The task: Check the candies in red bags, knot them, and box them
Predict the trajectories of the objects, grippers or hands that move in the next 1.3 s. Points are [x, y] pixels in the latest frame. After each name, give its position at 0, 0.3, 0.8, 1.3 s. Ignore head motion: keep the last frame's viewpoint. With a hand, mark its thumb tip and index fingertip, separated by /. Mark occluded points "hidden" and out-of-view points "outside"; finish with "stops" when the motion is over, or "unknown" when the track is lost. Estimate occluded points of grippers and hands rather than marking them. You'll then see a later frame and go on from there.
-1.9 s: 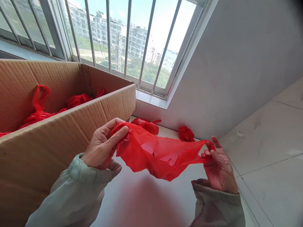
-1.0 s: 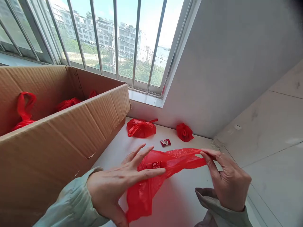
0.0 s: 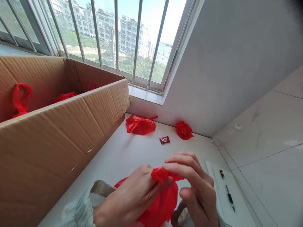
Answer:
red plastic bag: [159, 199] [154, 192] [149, 177] [146, 183]
left hand: [169, 174]/[159, 192] [166, 156]/[153, 177] [165, 185]/[158, 181] [150, 155]/[150, 169]
right hand: [172, 191]/[160, 168] [167, 163]/[166, 166] [162, 202]/[163, 184] [161, 158]/[146, 157]

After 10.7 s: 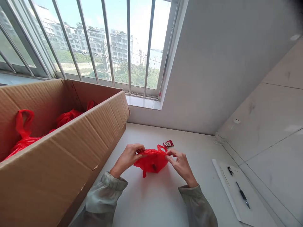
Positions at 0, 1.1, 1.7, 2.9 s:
left hand: [145, 153]/[143, 156] [148, 158]/[150, 150] [140, 150]/[140, 140] [132, 195]/[151, 175]
right hand: [166, 155]/[165, 157] [156, 154]/[156, 142] [171, 145]/[170, 141] [163, 174]/[156, 181]

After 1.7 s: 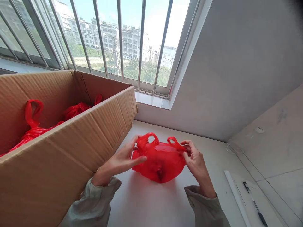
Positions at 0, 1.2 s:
red plastic bag of candies: [160, 161] [157, 168]
left hand: [148, 154]/[148, 142] [137, 205]/[158, 185]
right hand: [182, 151]/[180, 146] [178, 193]/[170, 203]

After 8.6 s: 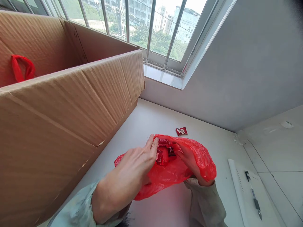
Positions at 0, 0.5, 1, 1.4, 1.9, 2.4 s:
red plastic bag of candies: [168, 164] [165, 164] [164, 159] [164, 162] [164, 166] [167, 157]
left hand: [136, 171]/[159, 145] [138, 171]/[159, 145] [148, 155]/[155, 157] [139, 164]/[153, 161] [140, 176]/[153, 156] [151, 157]/[153, 163]
right hand: [176, 149]/[171, 141] [169, 151]/[165, 142] [162, 153]/[162, 146] [170, 145]/[171, 144] [175, 157]/[169, 151] [163, 162]/[161, 156]

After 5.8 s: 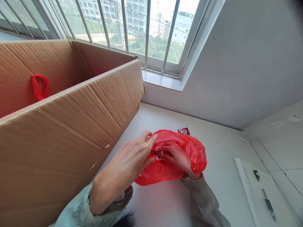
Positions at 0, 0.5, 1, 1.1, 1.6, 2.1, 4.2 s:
red plastic bag of candies: [168, 158] [168, 154] [169, 154] [167, 153] [169, 153] [174, 159] [196, 176]
left hand: [149, 152]/[157, 150] [145, 180]/[164, 159] [142, 171]/[165, 169] [143, 167]/[165, 162] [130, 166]/[142, 138] [148, 167]/[158, 156] [172, 176]/[187, 181]
right hand: [163, 153]/[157, 156] [157, 150]/[155, 148] [163, 150]/[158, 143] [172, 151]/[165, 145] [196, 160]/[208, 125] [208, 141]/[203, 144] [269, 152]/[276, 151]

